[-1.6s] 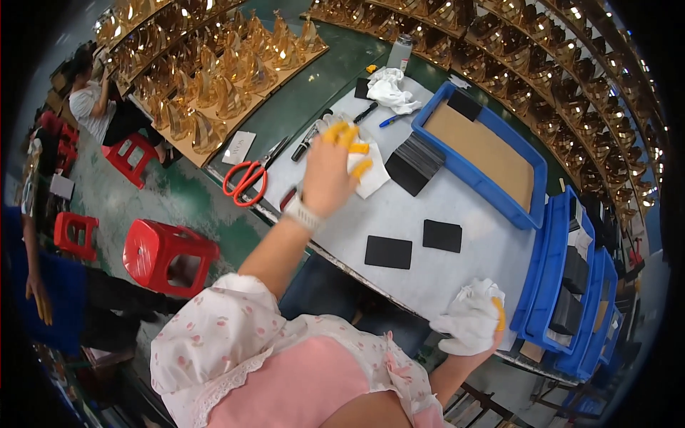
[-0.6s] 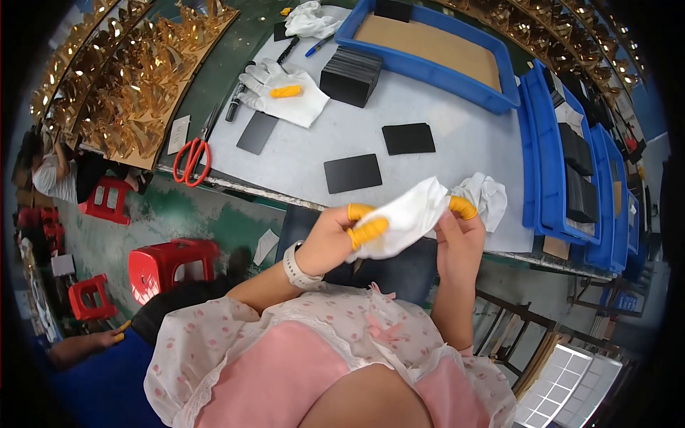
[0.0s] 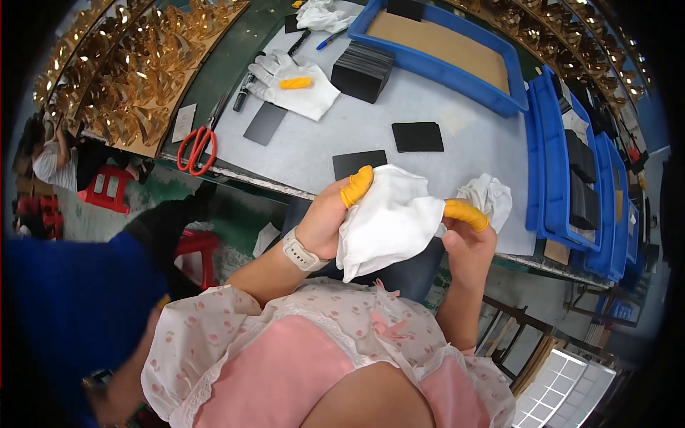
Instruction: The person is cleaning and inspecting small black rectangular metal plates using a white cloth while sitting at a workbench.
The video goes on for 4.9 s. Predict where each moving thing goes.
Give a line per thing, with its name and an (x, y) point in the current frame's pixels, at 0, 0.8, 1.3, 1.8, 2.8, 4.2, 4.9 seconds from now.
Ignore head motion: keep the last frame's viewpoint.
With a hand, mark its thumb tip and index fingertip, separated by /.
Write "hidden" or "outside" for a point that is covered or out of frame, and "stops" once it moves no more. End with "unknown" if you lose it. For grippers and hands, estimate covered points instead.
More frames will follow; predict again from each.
white fabric glove: (387, 221) (394, 233) (419, 251) (414, 251) (384, 274) (386, 267) (452, 202)
red-handled scissors: (202, 142) (202, 142) (202, 142) (202, 142) (202, 142) (228, 95) (224, 99)
left hand: (358, 162)/(387, 173) (372, 181)/(394, 188) (403, 216)/(399, 191) (408, 214)/(408, 212) (397, 194)/(393, 189) (214, 99)/(207, 88) (418, 258)/(450, 246)
right hand: (435, 229)/(442, 194) (446, 219)/(445, 215) (458, 230)/(458, 222) (424, 245)/(442, 215) (374, 279)/(358, 260) (341, 273)/(324, 261) (478, 220)/(451, 188)

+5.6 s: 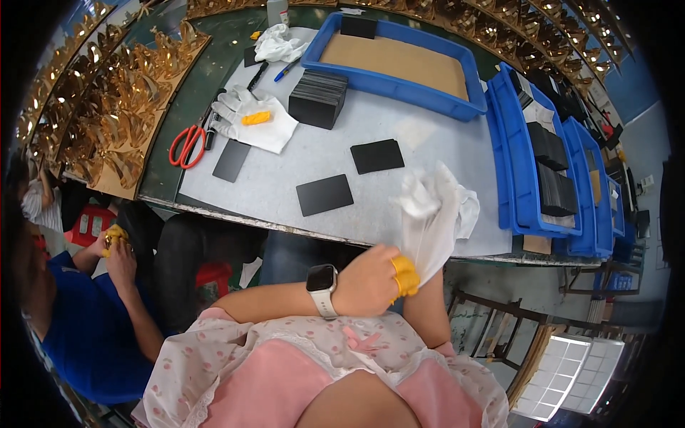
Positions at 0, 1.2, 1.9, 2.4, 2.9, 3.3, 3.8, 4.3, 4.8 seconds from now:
white fabric glove: (431, 219) (404, 222) (395, 244) (378, 255) (389, 246) (421, 240) (394, 269) (402, 248) hidden
left hand: (390, 283)/(405, 276) (388, 270)/(385, 270) (335, 221)/(325, 219) (304, 177)/(300, 187) (337, 241)/(344, 219) (383, 312)/(385, 307) (335, 244)/(337, 230) (373, 292)/(371, 275) (384, 296)/(372, 286)
right hand: (445, 194)/(429, 164) (453, 180)/(420, 152) (446, 200)/(379, 171) (374, 188)/(314, 201) (320, 233)/(316, 186) (346, 249)/(348, 192) (407, 251)/(358, 221) (450, 208)/(385, 167) (410, 190)/(406, 151)

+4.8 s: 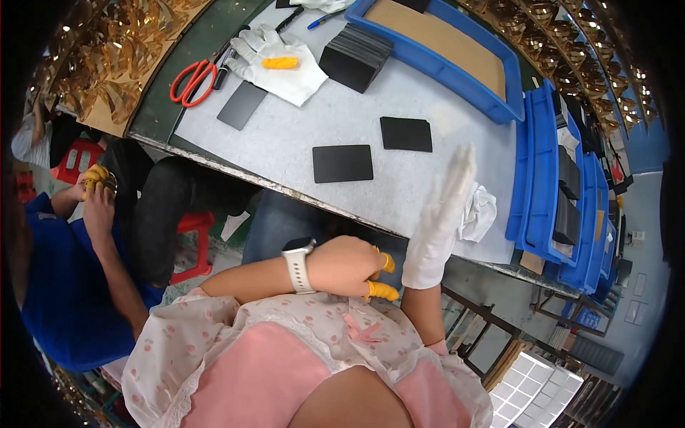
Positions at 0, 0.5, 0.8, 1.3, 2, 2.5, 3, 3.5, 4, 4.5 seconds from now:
black rectangular metal plate: (342, 164) (342, 164) (342, 164) (371, 180) (363, 203) (344, 116) hidden hidden hidden hidden
black rectangular metal plate: (406, 134) (406, 134) (406, 134) (406, 134) (406, 134) (406, 134) (406, 134) (420, 138) (407, 141) (393, 162)
left hand: (385, 289)/(372, 274) (390, 274)/(384, 252) (307, 180)/(294, 128) (335, 208)/(326, 157) (331, 231)/(322, 180) (313, 139)/(305, 94) (366, 150)/(374, 108) (394, 159)/(387, 118) (372, 152)/(385, 106) (356, 165)/(367, 120)
right hand: (452, 187)/(447, 140) (486, 188)/(455, 141) (480, 213)/(445, 171) (406, 201)/(355, 175) (438, 167)/(448, 150) (415, 180)/(426, 159) (414, 190)/(425, 166) (419, 196)/(430, 172) (416, 198)/(423, 177) (429, 195)/(397, 169)

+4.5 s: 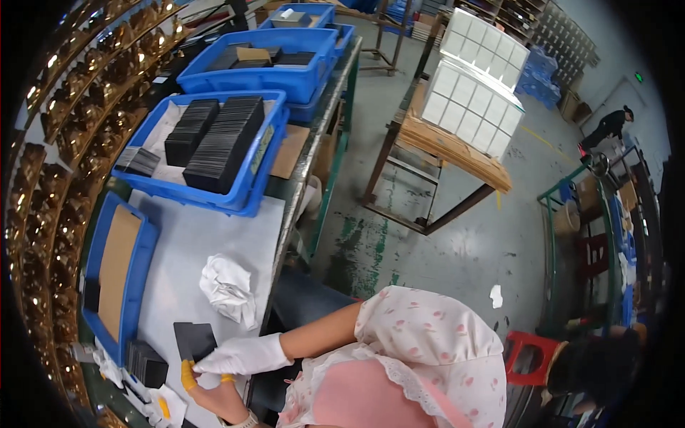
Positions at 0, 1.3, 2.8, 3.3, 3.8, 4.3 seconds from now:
black rectangular metal plate: (198, 342) (203, 385) (203, 375) (217, 379) (196, 368) (201, 368)
left hand: (211, 362)/(175, 358) (231, 392)/(191, 399) (238, 379)/(187, 387) (244, 387)/(183, 387) (237, 375)/(193, 385) (239, 378)/(192, 381)
right hand: (198, 359)/(194, 364) (202, 309)/(177, 281) (221, 398)/(207, 387) (193, 359)/(170, 333) (214, 383)/(199, 364) (221, 384)/(224, 386)

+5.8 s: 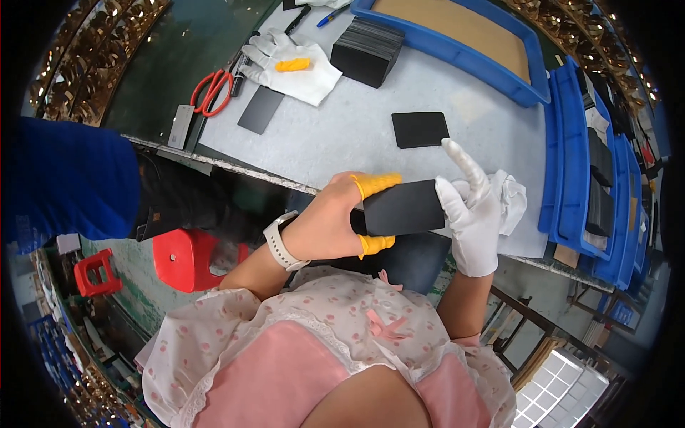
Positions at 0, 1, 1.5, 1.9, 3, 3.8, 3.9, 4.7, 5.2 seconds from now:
black rectangular metal plate: (404, 208) (355, 73) (377, 51) (373, 53) (362, 60) stops
black rectangular metal plate: (420, 129) (420, 129) (420, 129) (420, 129) (420, 129) (425, 127) (428, 128) (435, 169) (440, 174)
left hand: (379, 237)/(390, 177) (379, 97)/(320, 45) (385, 77)/(352, 59) (387, 70)/(352, 44) (398, 138)/(385, 80) (405, 146)/(403, 104) (404, 146)/(405, 106) (415, 194)/(413, 136) (416, 202)/(399, 130)
right hand: (437, 172)/(447, 139) (426, 163)/(438, 131) (416, 154)/(424, 122) (438, 155)/(444, 127) (467, 167)/(471, 144) (467, 167)/(471, 143) (471, 165)/(474, 141) (492, 165)/(489, 140) (467, 159)/(476, 137)

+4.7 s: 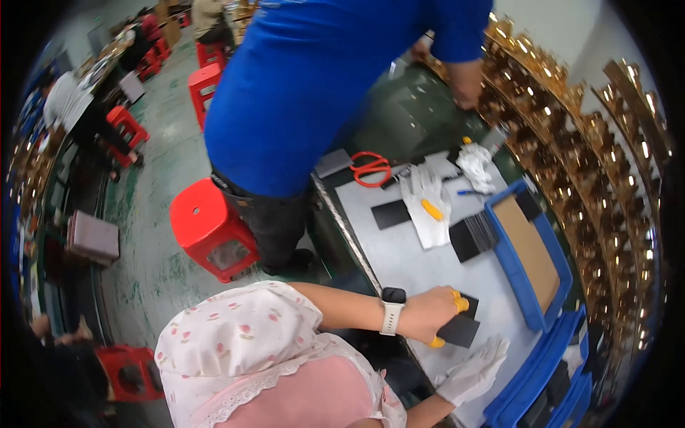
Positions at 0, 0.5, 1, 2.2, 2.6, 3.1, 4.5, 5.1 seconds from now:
left hand: (433, 338)/(457, 304) (429, 343)/(453, 296) (429, 349)/(461, 304) (428, 345)/(455, 306) (427, 349)/(453, 309) (431, 347)/(455, 310) (424, 351)/(462, 318) (424, 349)/(461, 316)
right hand: (486, 347)/(493, 332) (473, 337)/(487, 327) (447, 334)/(473, 328) (435, 332)/(468, 324) (438, 332)/(473, 323) (436, 334)/(469, 322) stops

